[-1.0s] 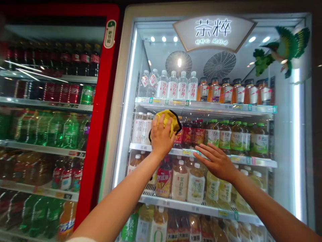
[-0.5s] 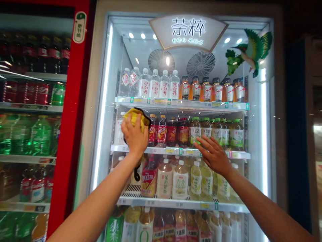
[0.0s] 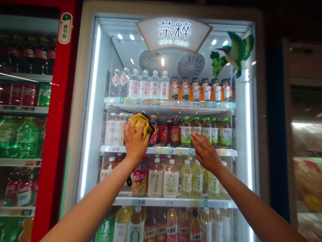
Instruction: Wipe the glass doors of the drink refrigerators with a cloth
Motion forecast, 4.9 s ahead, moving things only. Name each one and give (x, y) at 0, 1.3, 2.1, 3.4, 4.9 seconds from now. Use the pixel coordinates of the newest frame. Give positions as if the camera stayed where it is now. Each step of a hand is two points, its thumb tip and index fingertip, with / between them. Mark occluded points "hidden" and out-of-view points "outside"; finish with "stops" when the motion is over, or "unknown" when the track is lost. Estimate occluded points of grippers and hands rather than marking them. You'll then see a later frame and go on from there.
yellow cloth with black trim: (139, 128) (187, 117) (218, 140) (253, 132) (232, 112)
left hand: (148, 135)/(147, 123) (194, 125)/(192, 113) (220, 150)/(229, 137) (263, 139)/(270, 129) (237, 119)/(242, 108)
right hand: (197, 148)/(192, 137) (229, 150)/(219, 141) (250, 152)/(243, 141) (302, 138)/(290, 128) (267, 119)/(259, 110)

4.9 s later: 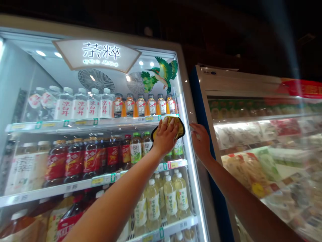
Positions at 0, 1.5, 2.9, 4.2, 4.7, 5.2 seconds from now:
yellow cloth with black trim: (170, 128) (77, 140) (11, 139) outside (3, 148) (4, 170)
left hand: (175, 134)/(177, 123) (89, 144)/(86, 131) (22, 149)/(26, 134) outside (17, 151)/(13, 135) outside
right hand: (193, 132)/(187, 125) (135, 145)/(127, 133) (82, 166)/(65, 154) (52, 177)/(27, 167) (35, 177)/(14, 168) outside

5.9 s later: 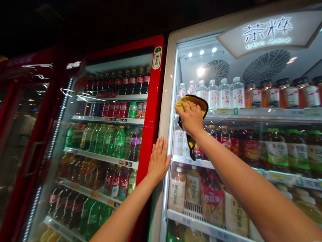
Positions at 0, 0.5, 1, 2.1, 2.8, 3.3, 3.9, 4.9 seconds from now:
yellow cloth with black trim: (192, 110) (180, 109) (172, 144) (212, 130) (229, 122) (252, 115) (300, 101) outside
left hand: (168, 155)/(167, 139) (165, 163)/(163, 147) (165, 181)/(160, 164) unknown
right hand: (181, 116)/(176, 110) (170, 117)/(165, 107) (165, 154)/(158, 151) (199, 136)/(193, 127) (219, 130)/(210, 120) (240, 124)/(231, 114) (282, 111)/(271, 102) outside

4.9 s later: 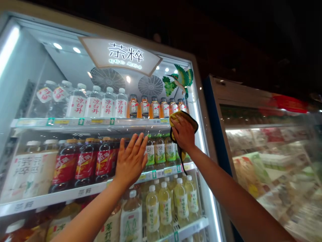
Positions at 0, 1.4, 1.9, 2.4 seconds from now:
yellow cloth with black trim: (183, 125) (213, 156) (207, 163) (192, 163)
left hand: (148, 154)/(148, 138) (192, 185)/(193, 168) (186, 186)/(184, 167) (164, 184)/(161, 165)
right hand: (174, 128)/(171, 121) (208, 157)/(202, 150) (202, 166)/(194, 159) (187, 169)/(178, 160)

